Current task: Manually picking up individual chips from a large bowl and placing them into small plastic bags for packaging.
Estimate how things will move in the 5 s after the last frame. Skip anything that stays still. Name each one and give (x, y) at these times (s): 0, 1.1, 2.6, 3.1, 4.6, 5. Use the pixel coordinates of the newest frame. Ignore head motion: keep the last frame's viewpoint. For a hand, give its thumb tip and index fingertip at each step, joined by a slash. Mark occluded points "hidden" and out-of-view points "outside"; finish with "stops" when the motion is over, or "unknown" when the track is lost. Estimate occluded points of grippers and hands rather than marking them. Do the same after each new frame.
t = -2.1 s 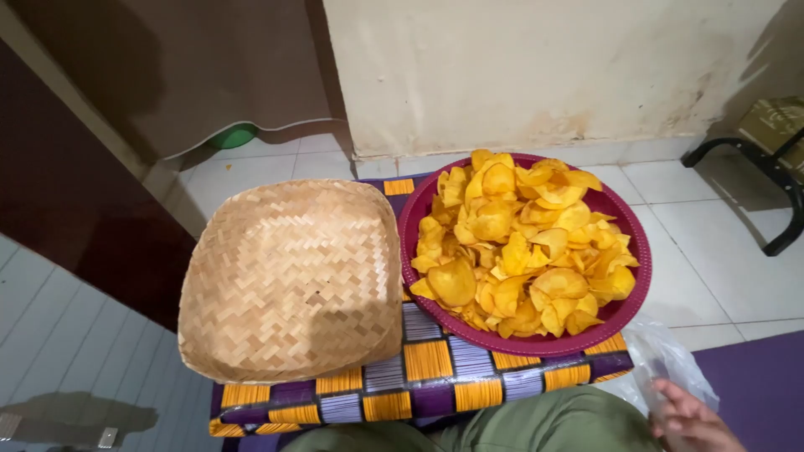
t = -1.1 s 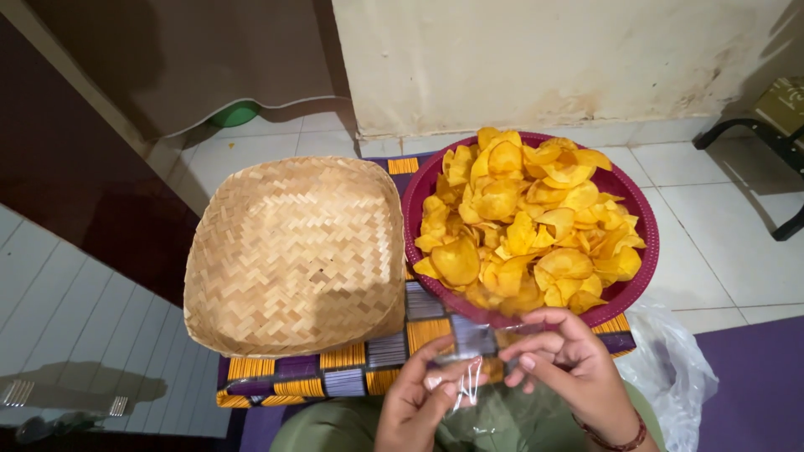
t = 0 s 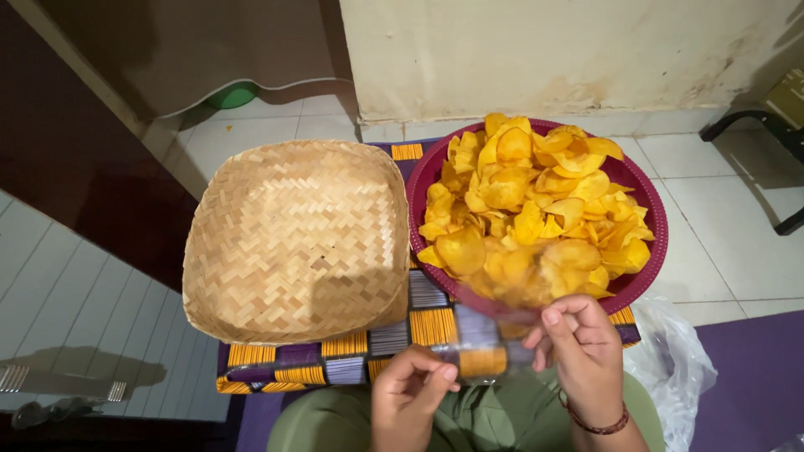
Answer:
small clear plastic bag: (496, 324) (511, 274) (336, 284) (353, 286) (410, 294) (411, 298)
left hand: (452, 373)/(445, 374) (469, 264)/(496, 262) (315, 294)/(291, 286) (339, 280)/(319, 261) (405, 306)/(387, 276) (407, 307)/(392, 275)
right hand: (552, 315)/(549, 312) (548, 310)/(555, 276) (500, 333)/(495, 306) (400, 315)/(404, 289) (623, 290)/(622, 278) (613, 289)/(612, 279)

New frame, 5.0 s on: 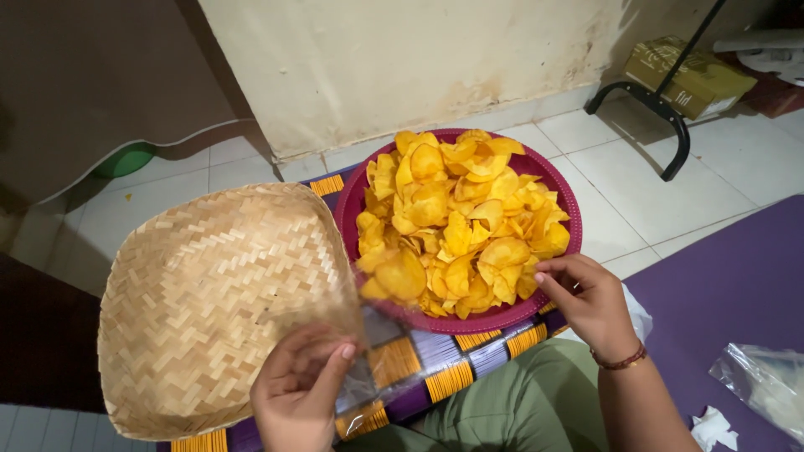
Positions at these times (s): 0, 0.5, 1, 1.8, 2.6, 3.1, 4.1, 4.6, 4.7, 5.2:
small clear plastic bag: (352, 345) (351, 345) (349, 346) (347, 346) (357, 331) (383, 327) (379, 324) (376, 313) (365, 285) (354, 275)
large round yellow chip: (504, 251) (504, 251) (504, 251) (504, 251) (517, 236) (391, 268) (384, 306) (386, 331) (378, 301) (368, 295)
left hand: (350, 357)/(326, 327) (351, 357)/(326, 327) (349, 357)/(326, 328) (348, 356)/(324, 328) (362, 351)/(338, 316) (379, 344)/(361, 312) (385, 346)/(365, 305) (367, 350)/(361, 299) (300, 376)/(333, 305) (376, 325)/(379, 299)
right hand: (540, 281)/(537, 271) (538, 282)/(536, 273) (537, 282)/(535, 273) (538, 279)/(537, 270) (544, 239)/(545, 236) (425, 256)/(421, 249) (404, 293)/(389, 283) (394, 308)/(392, 301) (399, 282)/(398, 276) (381, 285)/(374, 275)

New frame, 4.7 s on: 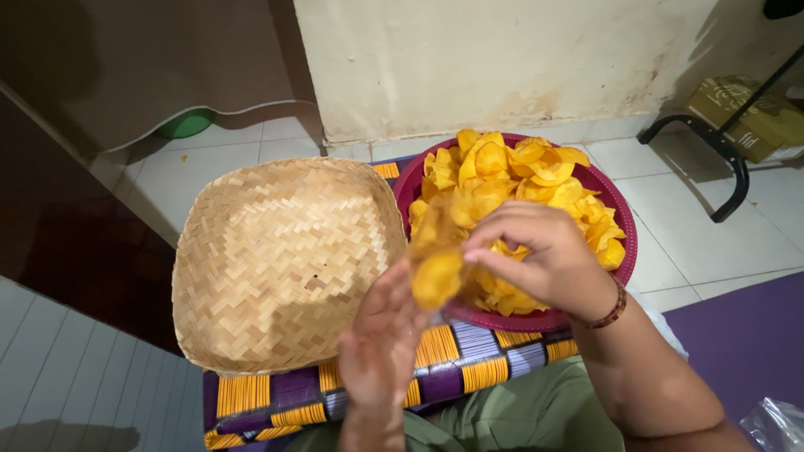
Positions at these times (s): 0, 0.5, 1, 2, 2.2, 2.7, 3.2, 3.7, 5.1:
small clear plastic bag: (437, 257) (421, 250) (430, 260) (341, 267) (340, 266) (342, 265) (345, 265) (416, 258) (442, 271)
large round yellow chip: (436, 279) (424, 274) (416, 302) (337, 301) (337, 301) (338, 300) (341, 300) (402, 302) (435, 307)
oval yellow chip: hidden hidden hidden hidden hidden (509, 248) (510, 254) (541, 179) (420, 275)
left hand: (368, 332)/(404, 272) (430, 302)/(434, 279) (408, 305)/(419, 260) (338, 304)/(325, 258) (339, 303)/(324, 258) (341, 304)/(326, 257) (344, 304)/(330, 255) (412, 307)/(404, 257) (447, 309)/(449, 271)
right hand: (469, 260)/(470, 254) (454, 260)/(449, 249) (455, 265)/(445, 249) (480, 271)/(482, 262) (491, 279)/(490, 266) (492, 284)/(495, 267) (520, 245)/(524, 244) (585, 166)/(589, 155) (449, 256)/(441, 250)

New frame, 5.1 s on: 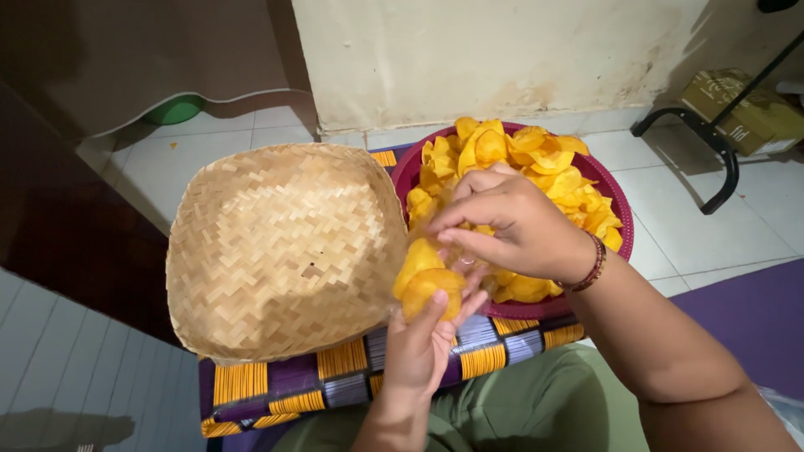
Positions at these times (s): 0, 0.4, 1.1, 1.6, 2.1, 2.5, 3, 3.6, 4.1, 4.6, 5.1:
small clear plastic bag: (440, 257) (396, 242) (394, 242) (415, 245) (444, 250) (443, 252) (430, 243) (421, 242) (449, 247) (443, 246) (443, 250)
large round yellow chip: (432, 294) (385, 284) (385, 287) (404, 287) (429, 292) (430, 290) (409, 286) (405, 286) (427, 290) stops
oval yellow chip: (417, 262) (359, 258) (359, 259) (380, 259) (413, 260) (415, 258) (395, 253) (388, 254) (415, 257) (415, 257) (425, 260)
small yellow chip: hidden hidden hidden (527, 201) (477, 238) (473, 267) (455, 267) (448, 265) (472, 273) (470, 273) (474, 295)
pointed yellow chip: hidden hidden hidden hidden hidden hidden hidden hidden (531, 188) (474, 232) (459, 263)
left hand: (444, 295)/(446, 259) (396, 286)/(387, 240) (395, 287)/(386, 240) (415, 290)/(407, 244) (442, 294)/(441, 248) (442, 296)/(442, 251) (423, 287)/(417, 241) (416, 287)/(407, 241) (440, 293)/(437, 248) (438, 293)/(436, 248) (440, 296)/(442, 267)
right hand: (447, 242)/(440, 236) (509, 197)/(503, 189) (501, 250)/(499, 242) (546, 210)/(539, 208) (502, 227)/(493, 224) (499, 232)/(480, 241) (528, 196)/(511, 202) (508, 249)/(508, 242) (558, 195)/(559, 187) (494, 222)/(487, 223) (473, 254)/(463, 242)

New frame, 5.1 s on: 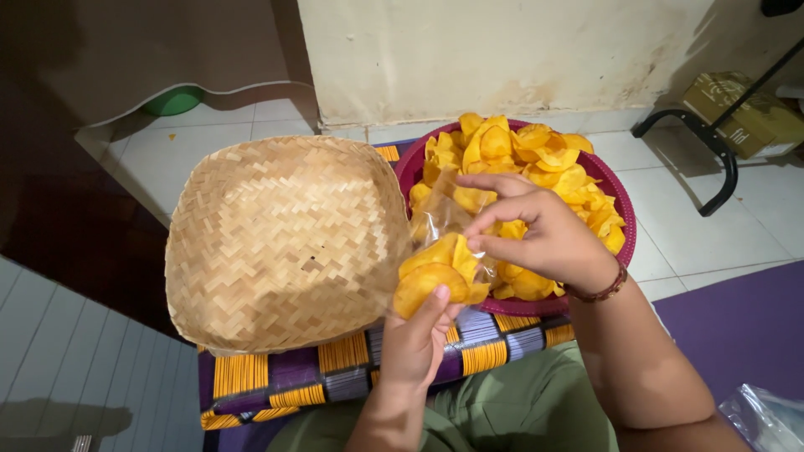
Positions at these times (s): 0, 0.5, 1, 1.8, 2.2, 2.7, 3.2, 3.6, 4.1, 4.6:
small clear plastic bag: (446, 245) (423, 240) (420, 237) (423, 242) (418, 231) (407, 231) (397, 231) (393, 237) (398, 240) (372, 238)
large round yellow chip: (430, 288) (399, 283) (398, 282) (402, 285) (398, 275) (384, 270) (376, 267) (371, 274) (376, 280) (355, 283)
oval yellow chip: (427, 255) (395, 247) (394, 245) (397, 249) (394, 239) (378, 235) (370, 232) (365, 239) (372, 245) (338, 248)
small yellow chip: (476, 291) (447, 279) (447, 277) (451, 282) (446, 273) (432, 268) (426, 262) (421, 270) (428, 274) (407, 260)
pointed yellow chip: (462, 259) (434, 247) (433, 245) (437, 249) (434, 239) (419, 236) (411, 232) (406, 239) (413, 247) (379, 236)
small yellow chip piece: hidden hidden hidden hidden hidden hidden hidden (491, 107) (418, 204) (381, 211)
left hand: (442, 292)/(444, 263) (411, 284)/(407, 264) (409, 283)/(407, 263) (413, 289)/(409, 265) (409, 278)/(409, 257) (394, 274)/(390, 246) (387, 272)/(376, 244) (382, 282)/(378, 248) (387, 283)/(383, 255) (375, 286)/(373, 254)
right hand: (476, 250)/(467, 237) (492, 248)/(489, 238) (477, 275)/(481, 239) (484, 260)/(484, 228) (478, 252)/(479, 237) (469, 241)/(468, 233) (483, 219)/(481, 213) (493, 134)/(493, 129) (433, 197)/(427, 203) (412, 194)/(384, 188)

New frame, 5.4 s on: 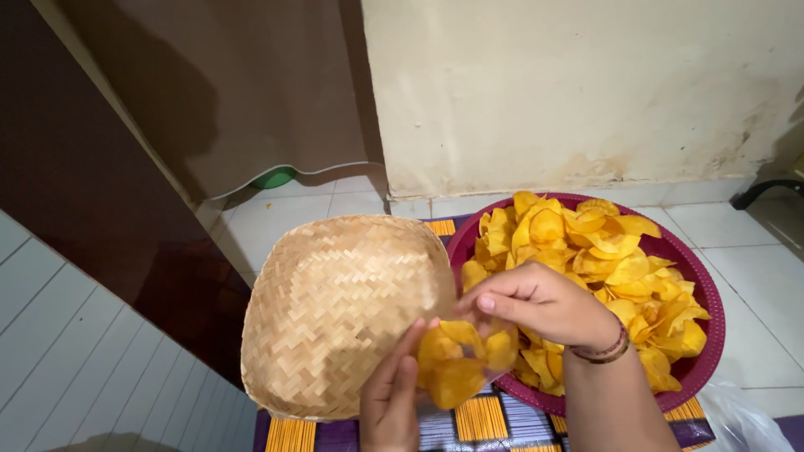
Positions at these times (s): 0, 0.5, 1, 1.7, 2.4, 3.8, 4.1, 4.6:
small clear plastic bag: (459, 342) (454, 342) (458, 343) (471, 372) (455, 325) (393, 285) (426, 283) (426, 283)
large round yellow chip: (456, 380) (454, 375) (455, 368) (476, 397) (452, 318) hidden hidden (398, 277)
oval yellow chip: (433, 349) (429, 342) (423, 343) (432, 368) (415, 340) (381, 285) (384, 284) (391, 281)
small yellow chip: (499, 347) (497, 342) (499, 339) (515, 351) (499, 300) (410, 271) (435, 267) (435, 267)
pointed yellow chip: (461, 334) (461, 322) (455, 320) (462, 332) hidden (397, 293) (403, 291) (415, 285)
left hand: (411, 363)/(425, 325) (401, 342)/(420, 323) (392, 334)/(403, 312) (389, 375)/(399, 373) (400, 347)/(396, 346) (383, 273)/(352, 247) (437, 321)/(435, 284) (507, 445)/(509, 431)
right hand: (483, 309)/(458, 309) (480, 303)/(458, 311) (481, 296)/(458, 299) (500, 303)/(490, 308) (485, 289)/(470, 282) (475, 265)/(466, 248) (725, 363)/(744, 343) outside

